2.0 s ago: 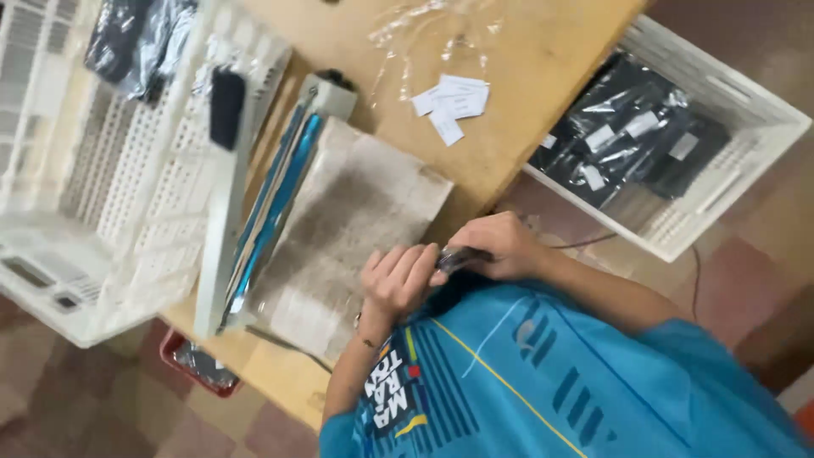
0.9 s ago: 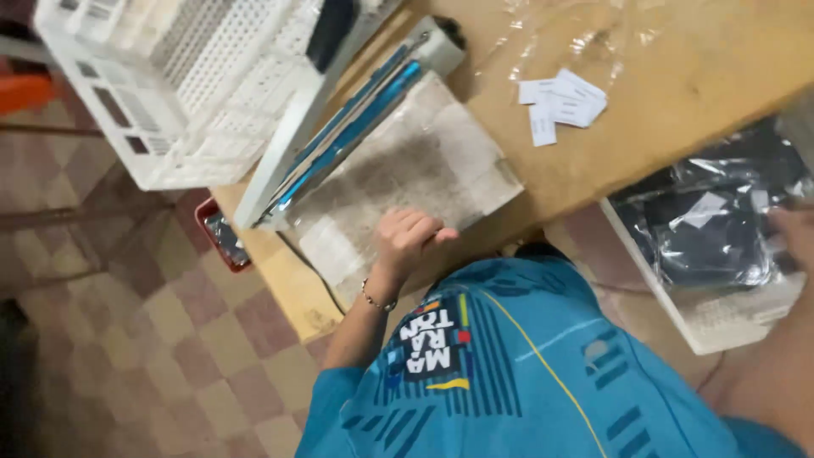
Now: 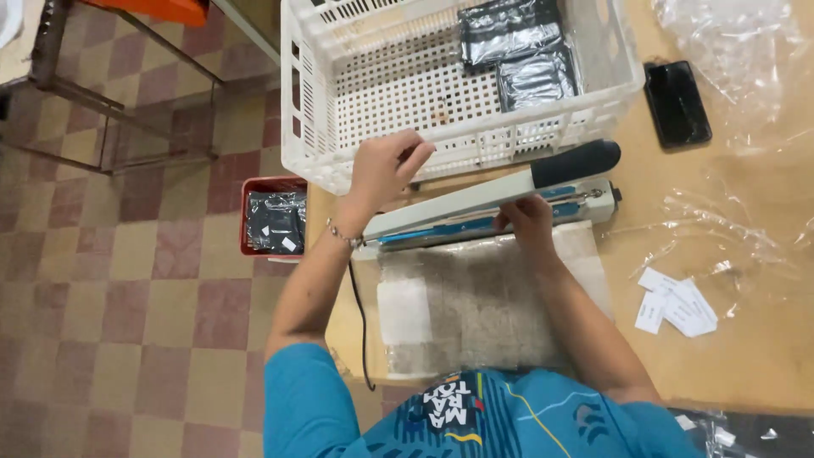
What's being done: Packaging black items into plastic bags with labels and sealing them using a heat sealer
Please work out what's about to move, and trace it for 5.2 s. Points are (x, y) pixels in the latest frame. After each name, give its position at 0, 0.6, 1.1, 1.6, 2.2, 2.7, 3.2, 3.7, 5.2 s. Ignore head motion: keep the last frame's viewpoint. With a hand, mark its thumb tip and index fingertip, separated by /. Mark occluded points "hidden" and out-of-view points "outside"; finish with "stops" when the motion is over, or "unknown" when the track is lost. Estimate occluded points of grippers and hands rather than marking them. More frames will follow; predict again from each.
black item in clear plastic bag: (509, 31) (509, 31) (512, 28) (500, 22) (409, 175) (485, 330) (490, 327) (492, 335) (486, 335)
small white paper label: hidden hidden hidden hidden hidden hidden hidden (616, 266) (466, 262)
thin clear plastic offcut strip: (499, 226) hidden hidden (474, 235) (809, 239) hidden hidden hidden hidden
left hand: (431, 149)/(421, 155) (506, 73)/(496, 82) (505, 55)/(504, 60) (530, 27)/(524, 21) (335, 165)/(313, 155) (438, 294)/(424, 276) (432, 269)/(427, 260) (448, 274)/(447, 271) (460, 264)/(457, 264)
right hand: (502, 203)/(504, 205) (502, 218)/(507, 205) (504, 223)/(504, 219) (480, 239)/(477, 240) outside/(808, 249) outside (639, 307)/(652, 289) (628, 261)/(632, 260) (656, 259)/(672, 253)

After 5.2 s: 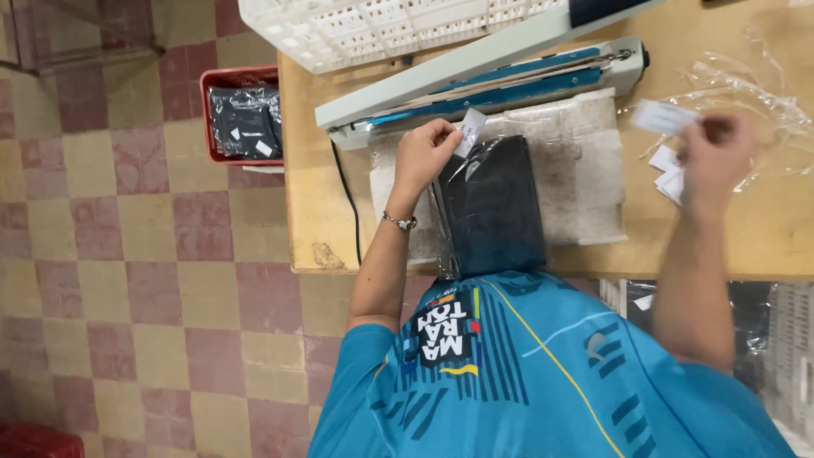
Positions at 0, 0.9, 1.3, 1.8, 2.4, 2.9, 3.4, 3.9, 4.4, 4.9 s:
black item in clear plastic bag: (490, 207) (488, 212) (489, 210) (487, 267) (494, 224) (494, 209) (489, 181) (484, 165) stops
small white paper label: (469, 131) (487, 185) (507, 190) (511, 213) (516, 243) (516, 225) (510, 199) (503, 181) stops
small white paper label: (664, 118) hidden hidden hidden hidden (656, 197) (656, 197) (656, 197) (656, 197) hidden
left hand: (463, 133)/(459, 135) (449, 158)/(444, 153) (433, 160)/(425, 160) (410, 278)/(388, 281) (426, 172)/(423, 160) (431, 151)/(428, 149) (417, 129)/(411, 132) (410, 116)/(401, 126) (530, 160)/(514, 114) (535, 164)/(516, 110)
right hand: (673, 124)/(693, 115) (470, 157)/(480, 157) (520, 132)/(532, 135) (580, 276)/(594, 266) (545, 142)/(546, 128) (537, 121)/(540, 117) (546, 89)/(545, 90) (541, 74)/(545, 73) (537, 73)/(545, 77) (505, 61)/(513, 70)

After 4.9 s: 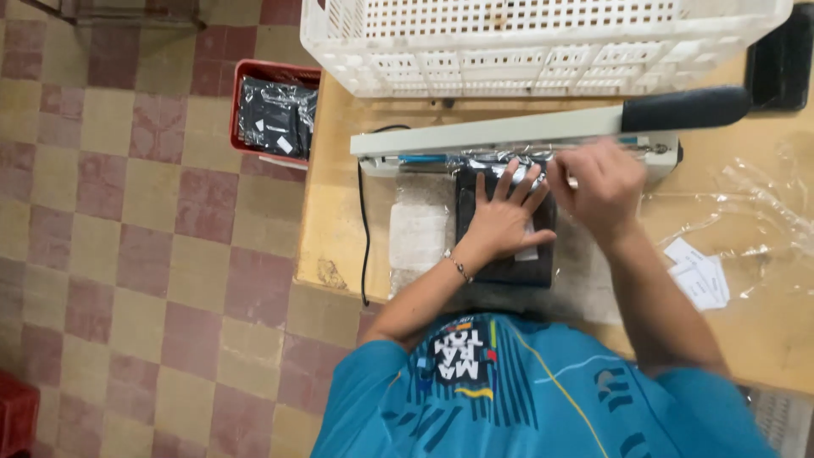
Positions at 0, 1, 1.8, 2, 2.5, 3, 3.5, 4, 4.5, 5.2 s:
black item in clear plastic bag: (505, 224) (507, 228) (507, 226) (511, 223) (513, 222) (513, 222) (511, 215) (509, 225) (513, 232) (545, 280)
heat sealer with black-handled lever: (519, 137) (517, 154) (519, 152) (519, 152) (520, 151) stops
small white paper label: (527, 248) (525, 240) (524, 237) (530, 235) (530, 231) (530, 231) (528, 221) (529, 237) (532, 250) (585, 305)
left hand: (557, 240)/(548, 184) (458, 232)/(443, 232) (453, 214)/(453, 222) (458, 207)/(459, 212) (515, 195)/(499, 189) (515, 189)/(500, 185) (518, 182)/(504, 177) (506, 197)/(494, 196) (502, 220)/(492, 201) (471, 256)/(471, 257)
right hand: (553, 150)/(559, 159) (514, 141)/(545, 133) (519, 131)/(545, 131) (518, 131)/(545, 133) (516, 129)/(544, 134) (514, 134)/(544, 138) (513, 135)/(544, 135) (514, 130)/(542, 127) (547, 187)/(577, 183) (555, 245)/(559, 233)

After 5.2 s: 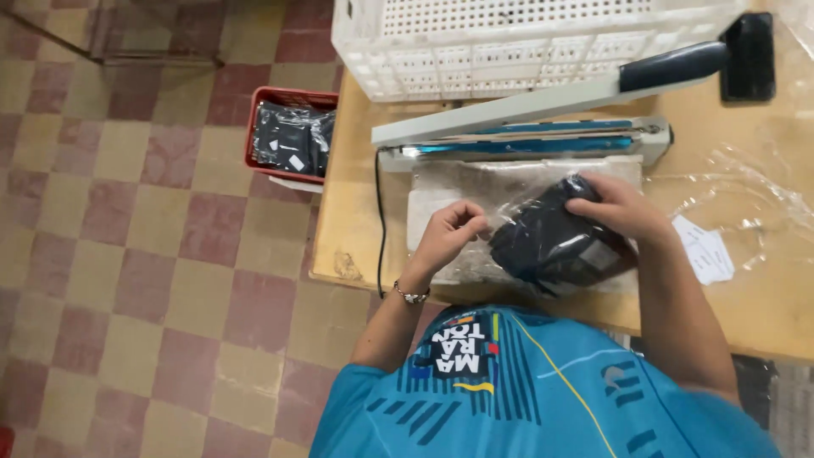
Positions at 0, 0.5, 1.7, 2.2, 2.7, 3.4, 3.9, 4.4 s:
black item in clear plastic bag: (560, 237) (532, 255) (535, 257) (537, 255) (536, 254) (527, 222) (521, 211) (520, 200)
small white paper label: (599, 256) (566, 244) (547, 249) (545, 247) (544, 250) (546, 240) (534, 229) (537, 226)
left hand: (489, 216)/(489, 218) (491, 186)/(485, 204) (486, 179)/(485, 178) (487, 183)/(486, 182) (482, 182)/(482, 179) (470, 160)/(466, 156) (484, 154)/(477, 158) (564, 213)/(546, 160)
right hand: (566, 206)/(568, 197) (506, 211)/(513, 208) (487, 189)/(486, 189) (485, 187)/(486, 188) (487, 188)/(488, 190) (577, 151)/(575, 153) (587, 146)/(584, 152) (587, 131)/(588, 140)

